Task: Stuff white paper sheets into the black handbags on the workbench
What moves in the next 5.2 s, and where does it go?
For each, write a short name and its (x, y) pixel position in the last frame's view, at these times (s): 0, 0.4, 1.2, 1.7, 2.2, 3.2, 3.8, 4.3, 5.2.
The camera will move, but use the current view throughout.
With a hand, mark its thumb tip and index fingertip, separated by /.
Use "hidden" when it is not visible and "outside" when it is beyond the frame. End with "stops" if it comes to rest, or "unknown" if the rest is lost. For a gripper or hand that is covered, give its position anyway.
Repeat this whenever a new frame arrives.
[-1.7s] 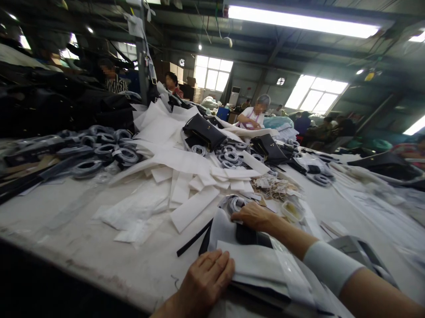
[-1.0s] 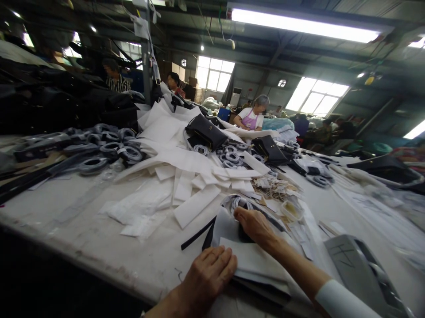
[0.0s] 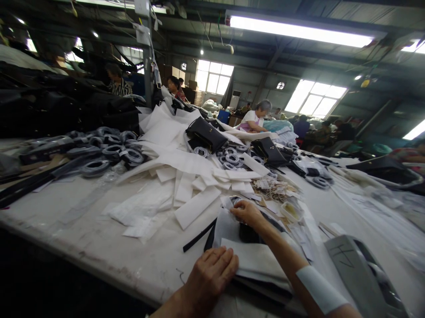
small white paper piece: hidden hidden hidden hidden hidden outside (251, 275) (242, 253) (248, 253)
clear tape strip: (230, 213) (229, 218) (236, 231) (240, 237) (240, 237) (240, 237) (240, 237) hidden hidden
left hand: (231, 272)/(239, 260) (230, 273)/(238, 259) (231, 269)/(239, 258) (230, 268)/(236, 255) (234, 276)/(242, 265) (234, 274)/(245, 268) (244, 299)/(245, 274) (236, 259)/(237, 270) (256, 289)/(256, 270)

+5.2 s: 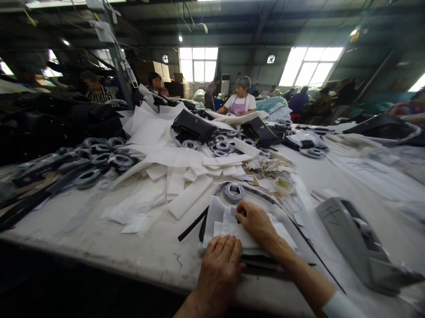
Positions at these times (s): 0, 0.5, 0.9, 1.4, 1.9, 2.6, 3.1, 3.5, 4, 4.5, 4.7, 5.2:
clear tape strip: hidden hidden (408, 264) (404, 288) (224, 226) (226, 224) (228, 229) stops
left hand: (243, 258)/(243, 242) (237, 255)/(245, 244) (239, 256)/(245, 244) (239, 257)/(244, 245) (237, 258)/(244, 245) (238, 257)/(243, 243) (243, 260)/(237, 258) (218, 195)/(215, 191) (216, 194)/(215, 198) stops
right hand: (238, 213)/(237, 213) (411, 253)/(415, 267) (404, 244)/(399, 250) (401, 286)/(397, 291) (235, 227)/(232, 226) (228, 213)/(229, 214) (228, 213)/(228, 212) (229, 211)/(227, 210) (256, 180)/(256, 183) (254, 178)/(255, 179) (252, 174)/(254, 174) (256, 166)/(257, 168)

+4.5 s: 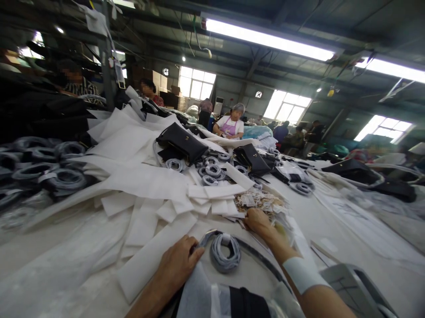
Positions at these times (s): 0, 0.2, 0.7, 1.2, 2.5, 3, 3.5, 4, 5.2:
black handbag wrapped in white sheets: (234, 303) (234, 303) (234, 303) (234, 303) outside outside outside outside outside
brown hang tag with string: hidden hidden (249, 208) (282, 188) (204, 216) (189, 252) (193, 258) (181, 287) (180, 279)
left hand: (201, 248)/(199, 253) (201, 247)/(198, 252) (201, 246)/(199, 251) (201, 246)/(199, 252) (206, 259)/(210, 254) (190, 235)/(198, 234) (197, 248)/(206, 242) (191, 273)/(193, 267) (200, 257)/(196, 258)
right hand: (249, 220)/(248, 221) (246, 214)/(247, 213) (252, 205)/(253, 207) (282, 177)/(286, 181) (202, 200)/(208, 201) (191, 256)/(196, 234) (224, 217)/(225, 217) (249, 201)/(249, 202) (197, 267)/(204, 265)

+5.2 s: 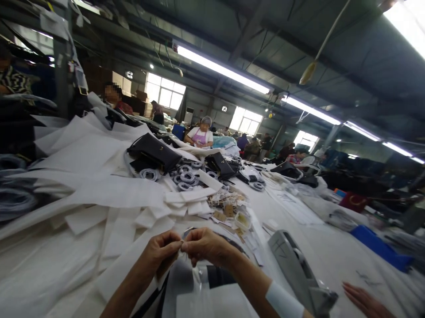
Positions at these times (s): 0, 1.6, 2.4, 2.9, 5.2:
black handbag wrapped in white sheets: (212, 293) (201, 286) (201, 278) (200, 271) outside
brown hang tag with string: (167, 263) hidden (191, 249) (195, 250) hidden
left hand: (183, 242)/(179, 247) (180, 245)/(186, 239) (179, 238)/(170, 245) (175, 233)/(168, 240) (184, 256)/(172, 255)

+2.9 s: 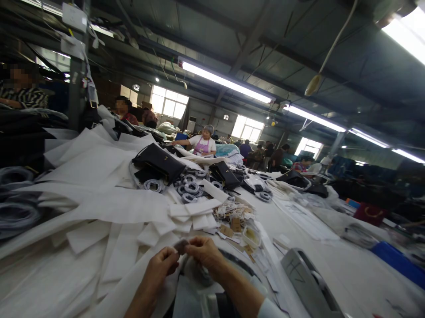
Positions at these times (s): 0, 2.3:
black handbag wrapped in white sheets: (209, 299) outside
left hand: (181, 250)/(173, 258) (191, 279)/(178, 278)

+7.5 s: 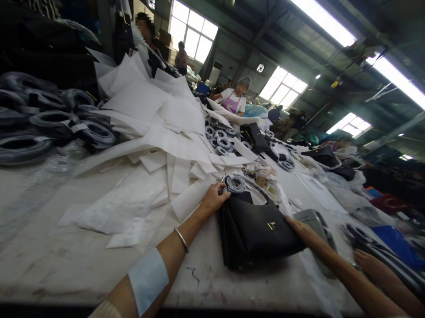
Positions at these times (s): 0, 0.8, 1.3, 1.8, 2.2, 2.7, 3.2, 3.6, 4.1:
black handbag with gold clasp: (259, 230) (262, 252) (258, 247) (254, 253) (245, 246) (259, 245) (252, 245) (252, 246) (259, 244)
left hand: (229, 192)/(226, 186) (248, 221)/(246, 210) (254, 293)/(253, 246) (248, 274)/(251, 248) (241, 260)/(244, 243) (244, 266)/(276, 257) (230, 283)/(259, 261) (242, 295)/(259, 266) (269, 250)/(266, 228)
right hand: (284, 216)/(282, 223) (268, 239)/(262, 242) (262, 246)/(250, 238) (280, 291)/(262, 233) (267, 276)/(257, 244) (280, 266)/(266, 231) (264, 267)/(253, 234) (231, 235)/(224, 213) unknown

